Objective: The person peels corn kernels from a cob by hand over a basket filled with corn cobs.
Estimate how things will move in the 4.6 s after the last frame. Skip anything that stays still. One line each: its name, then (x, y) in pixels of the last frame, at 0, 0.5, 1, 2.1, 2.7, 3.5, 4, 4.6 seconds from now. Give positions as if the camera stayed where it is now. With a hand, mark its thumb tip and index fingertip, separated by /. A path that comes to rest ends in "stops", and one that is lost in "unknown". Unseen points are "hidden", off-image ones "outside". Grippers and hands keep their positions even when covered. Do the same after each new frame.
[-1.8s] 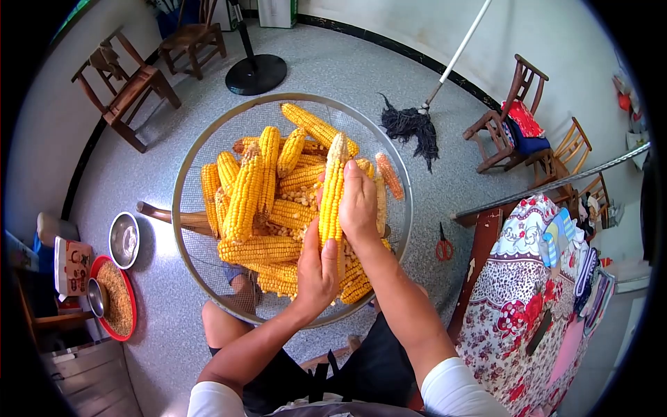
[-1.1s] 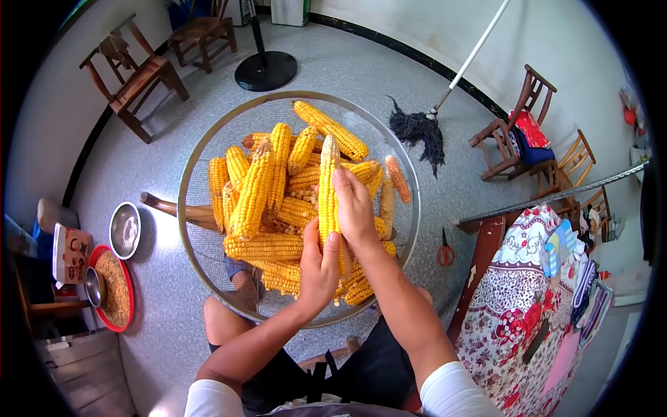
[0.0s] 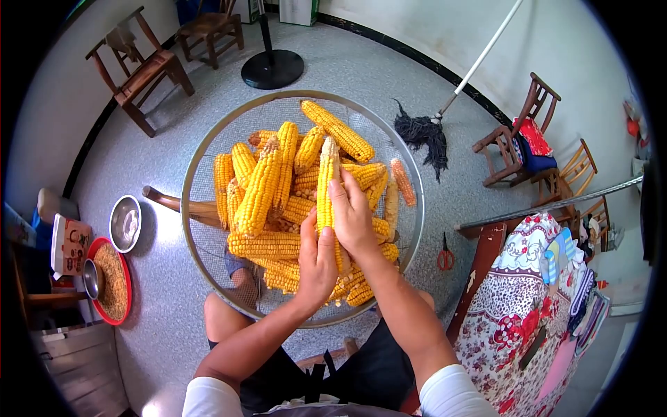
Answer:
partly shelled yellow corn cob: (327, 198) (328, 196) (312, 189) (307, 190) (314, 194) (307, 191) stops
left hand: (326, 227)/(320, 208) (325, 228)/(323, 212) (314, 218)/(307, 199) (296, 216)/(302, 199) (304, 219)/(309, 203) (298, 216)/(300, 201) (295, 215)/(298, 199) (290, 211)/(301, 198)
right hand: (334, 180)/(330, 169) (346, 181)/(336, 170) (331, 184)/(312, 183) (326, 190)/(320, 179) (332, 190)/(327, 186) (325, 201)/(325, 183) (309, 212)/(318, 185) (326, 203)/(322, 185)

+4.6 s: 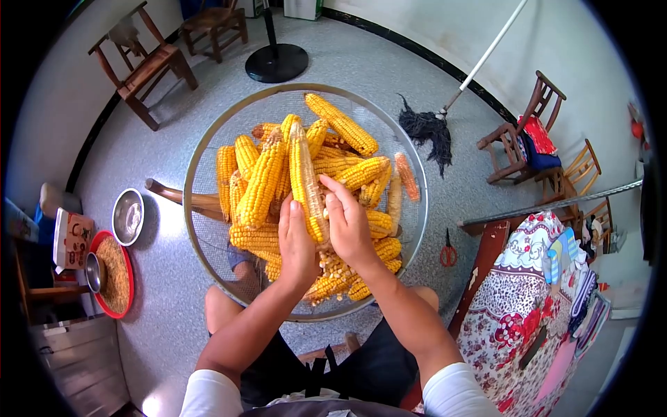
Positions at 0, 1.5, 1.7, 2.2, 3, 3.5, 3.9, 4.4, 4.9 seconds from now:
partly shelled yellow corn cob: (305, 185) (306, 183) (312, 184) (303, 182) (306, 184) (301, 185) (306, 176) (354, 183) (355, 194)
left hand: (293, 203)/(304, 190) (294, 201)/(305, 187) (296, 203)/(305, 186) (291, 199)/(301, 185) (291, 199)/(303, 186) (290, 198)/(304, 187) (296, 197)/(300, 181) (338, 224)/(332, 199) (353, 234)/(343, 208)
right hand: (328, 196)/(325, 177) (318, 205)/(322, 182) (332, 192)/(323, 178) (313, 206)/(313, 185) (330, 200)/(325, 186) (317, 207)/(317, 182) (324, 196)/(319, 176) (386, 154)/(361, 141) (379, 159)/(350, 163)

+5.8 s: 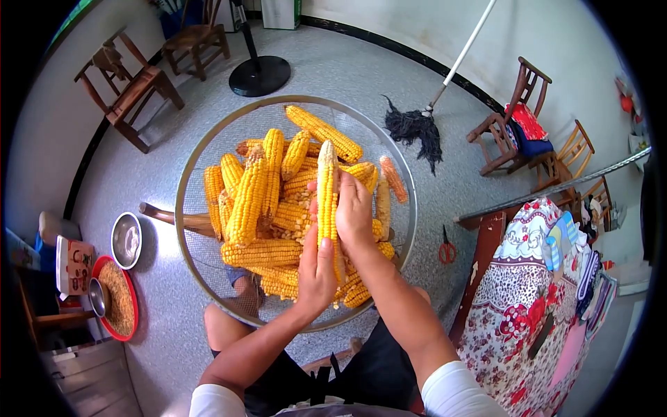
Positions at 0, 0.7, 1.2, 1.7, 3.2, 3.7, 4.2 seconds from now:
partly shelled yellow corn cob: (327, 205) (318, 206) (307, 203) (309, 200) (293, 197) stops
left hand: (325, 240)/(324, 219) (312, 235)/(319, 221) (306, 230)/(312, 215) (308, 229)/(312, 213) (283, 221)/(300, 211) (290, 221)/(308, 218) (291, 218)/(309, 217)
right hand: (346, 172)/(321, 172) (327, 184)/(313, 176) (314, 190)/(304, 183) (327, 186)/(304, 195) (300, 205)/(300, 188) (303, 211)/(308, 187) (306, 210)/(307, 186)

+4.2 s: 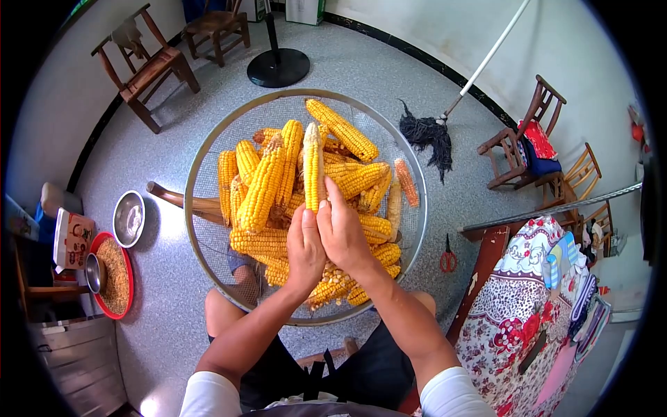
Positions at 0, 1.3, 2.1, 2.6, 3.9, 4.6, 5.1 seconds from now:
partly shelled yellow corn cob: (314, 188) (300, 189) (305, 189) stops
left hand: (306, 209)/(323, 211) (292, 209)/(311, 205) (297, 206)/(313, 206) (294, 206)/(310, 200) (292, 203)/(310, 197) stops
right hand: (321, 203)/(323, 180) (309, 215)/(315, 187) (313, 214)/(318, 185) (317, 205)/(316, 188) (308, 215)/(313, 188) (312, 218)/(315, 189) (324, 208)/(321, 189)

